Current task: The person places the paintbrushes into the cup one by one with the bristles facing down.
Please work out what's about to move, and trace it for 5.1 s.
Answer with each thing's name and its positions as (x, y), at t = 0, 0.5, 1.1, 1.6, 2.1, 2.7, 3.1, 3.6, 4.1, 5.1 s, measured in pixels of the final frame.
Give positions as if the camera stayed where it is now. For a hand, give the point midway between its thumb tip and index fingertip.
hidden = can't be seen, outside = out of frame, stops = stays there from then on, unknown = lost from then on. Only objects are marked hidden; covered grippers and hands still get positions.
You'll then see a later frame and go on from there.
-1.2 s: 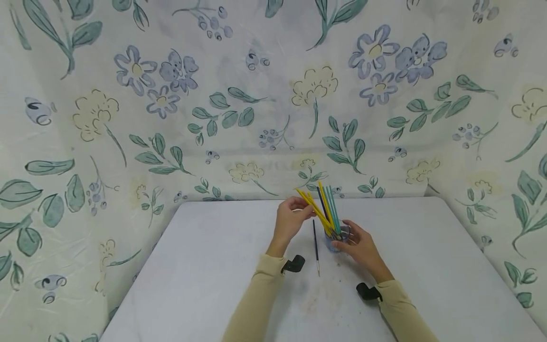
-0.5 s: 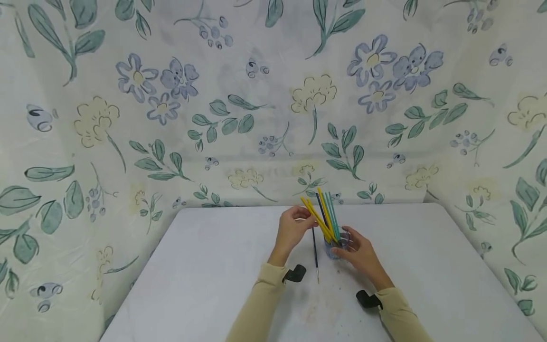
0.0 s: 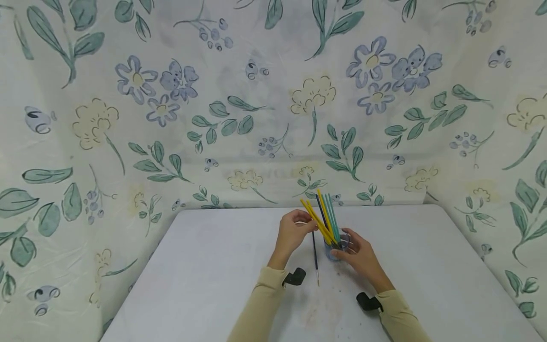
thin dark-handled paintbrush: (315, 256) (315, 256) (315, 256) (315, 256) (314, 256) (300, 265) (299, 263) (304, 251) (305, 240) (312, 222)
left hand: (301, 218) (296, 220) (288, 224) (296, 236) (296, 242) (287, 248) (281, 244) (282, 235) (281, 229) (287, 214)

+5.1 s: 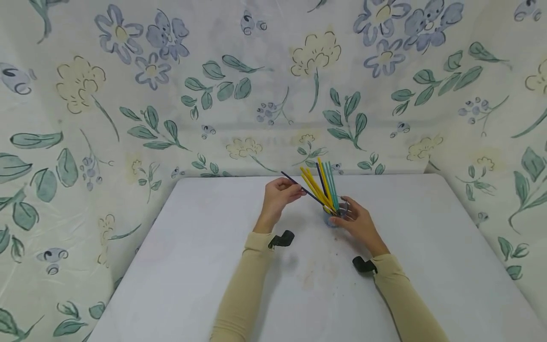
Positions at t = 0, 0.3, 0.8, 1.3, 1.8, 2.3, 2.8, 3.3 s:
thin dark-handled paintbrush: (310, 194) (312, 192) (316, 192) (322, 193) (325, 198) (320, 205) stops
left hand: (285, 185) (288, 183) (293, 182) (301, 186) (305, 190) (296, 195) (280, 197) (264, 191)

